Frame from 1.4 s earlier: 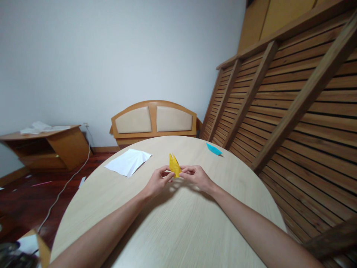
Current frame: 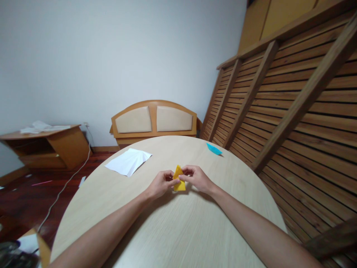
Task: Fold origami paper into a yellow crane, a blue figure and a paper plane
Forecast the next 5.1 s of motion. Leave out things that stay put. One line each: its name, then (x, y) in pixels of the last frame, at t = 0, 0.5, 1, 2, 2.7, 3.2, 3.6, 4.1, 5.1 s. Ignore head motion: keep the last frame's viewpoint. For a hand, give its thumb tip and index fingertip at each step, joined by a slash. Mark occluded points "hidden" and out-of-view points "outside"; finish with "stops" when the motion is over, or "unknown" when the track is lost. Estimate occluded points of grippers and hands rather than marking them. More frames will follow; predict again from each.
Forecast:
left hand: (182, 180)/(178, 182) (183, 185)/(177, 186) (179, 178)/(175, 180) (176, 173)/(171, 170) (178, 173)/(173, 173) (177, 173)/(171, 168) (176, 173)/(172, 170) (177, 173)/(173, 169) (177, 173)/(177, 171)
right hand: (178, 177)/(177, 176) (179, 173)/(180, 175) (177, 177)/(179, 165) (180, 173)/(181, 172) (181, 174)/(177, 175) (179, 173)/(182, 167) (180, 173)/(181, 168) (179, 174)/(180, 169) (179, 174)/(177, 170)

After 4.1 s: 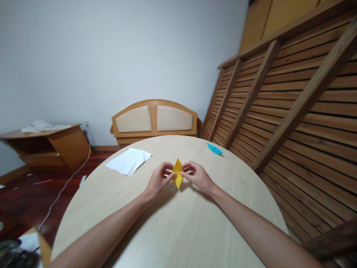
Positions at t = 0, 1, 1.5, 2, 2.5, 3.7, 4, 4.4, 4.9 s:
yellow origami crane: (178, 173) (178, 172) (179, 173) (179, 176) (179, 178) (180, 180) (180, 181) stops
left hand: (177, 173)/(173, 169) (178, 173)/(178, 171) (178, 172)/(178, 174) (179, 174)/(179, 177) (179, 175)/(179, 179) (180, 177)/(179, 182) (180, 177)/(178, 183) (179, 179)/(178, 185) (182, 181)/(180, 187)
right hand: (179, 173)/(180, 169) (179, 173)/(178, 169) (179, 174)/(178, 173) (179, 175)/(179, 177) (184, 168)/(182, 163) (187, 171)/(184, 166) (187, 171)/(184, 167) stops

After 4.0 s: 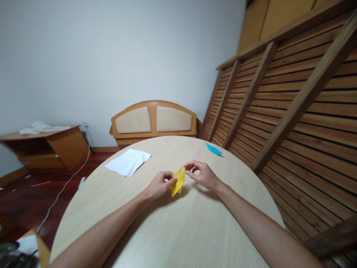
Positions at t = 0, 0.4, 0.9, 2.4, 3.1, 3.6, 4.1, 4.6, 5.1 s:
right hand: (186, 172)/(183, 168) (186, 173)/(184, 170) (186, 172)/(184, 170) (185, 170)/(185, 167) (183, 168)/(182, 168) (181, 173)/(179, 175) (180, 176)/(179, 175) (179, 175)/(180, 170) (181, 172)/(180, 163)

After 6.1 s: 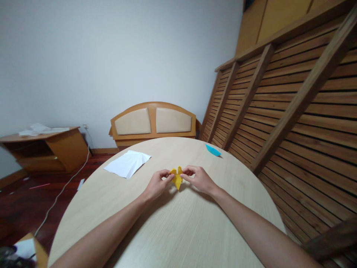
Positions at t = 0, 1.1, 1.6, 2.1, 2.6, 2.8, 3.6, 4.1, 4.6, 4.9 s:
yellow origami crane: (177, 178) (178, 180) (176, 178) (177, 180) (177, 181) (177, 183) (177, 183) (175, 181) (205, 158) (218, 157)
left hand: (176, 174)/(177, 178) (174, 175)/(174, 168) (173, 173)/(174, 173) (173, 177)/(176, 176) (175, 178)/(178, 179) (174, 178)/(177, 178) (173, 177)/(175, 178) (172, 175)/(173, 175) (167, 178)/(166, 172) (168, 179)/(168, 175)
right hand: (181, 175)/(179, 176) (180, 175)/(184, 176) (182, 174)/(183, 174) (182, 170)/(181, 174) (180, 175)/(180, 169) (180, 176)/(179, 170) (181, 174)/(180, 178) (180, 178)/(180, 179) (209, 157)/(210, 159) (221, 156)/(222, 157)

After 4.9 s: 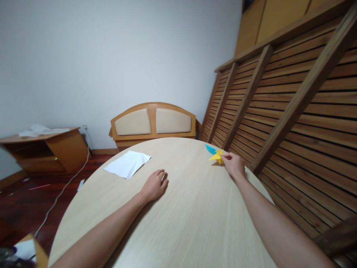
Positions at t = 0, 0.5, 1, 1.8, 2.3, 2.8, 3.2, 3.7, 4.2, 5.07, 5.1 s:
creased white paper sheet: (128, 164) (128, 164) (128, 164) (154, 164) (173, 186) (177, 186) (175, 182) (171, 179) (167, 175) (168, 171) (168, 171)
left hand: (168, 179)/(168, 175) (168, 179)/(168, 175) (163, 177)/(163, 171) (163, 179)/(163, 177) (178, 187)/(179, 180) (177, 191)/(178, 177) (170, 183)/(173, 174) (178, 200)/(182, 183) (174, 196)/(176, 181) (168, 175)/(166, 181) (167, 175)/(166, 181)
right hand: (221, 156)/(222, 157) (220, 156)/(223, 158) (217, 153)/(222, 154) (184, 177)/(182, 169) (179, 191)/(175, 177) (185, 182)/(182, 170) (183, 183)/(183, 171) (187, 180)/(187, 170) (183, 202)/(177, 179) (181, 179)/(184, 181) (181, 178)/(184, 181)

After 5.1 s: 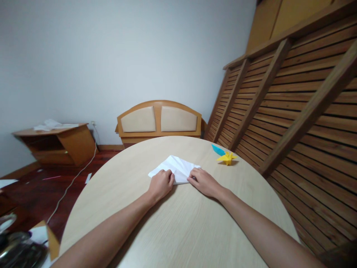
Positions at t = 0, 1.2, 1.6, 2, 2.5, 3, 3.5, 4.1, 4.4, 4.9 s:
creased white paper sheet: (175, 170) (182, 171) (182, 171) (182, 172) (181, 173) (182, 173) (182, 173) (181, 173) (182, 172) (185, 175)
left hand: (173, 174)/(171, 180) (177, 179)/(178, 178) (174, 179)/(174, 169) (174, 172)/(178, 169) (174, 175)/(176, 173) (180, 184)/(179, 174) (182, 188)/(181, 174) (180, 186)/(180, 173) (181, 190)/(182, 175) (182, 196)/(187, 178)
right hand: (187, 178)/(190, 181) (189, 193)/(183, 189) (193, 192)/(186, 184) (191, 193)/(184, 187) (187, 198)/(179, 188) (206, 183)/(192, 178) (204, 187)/(195, 182) (204, 184)/(194, 182) (196, 180)/(193, 181) (188, 178)/(185, 171)

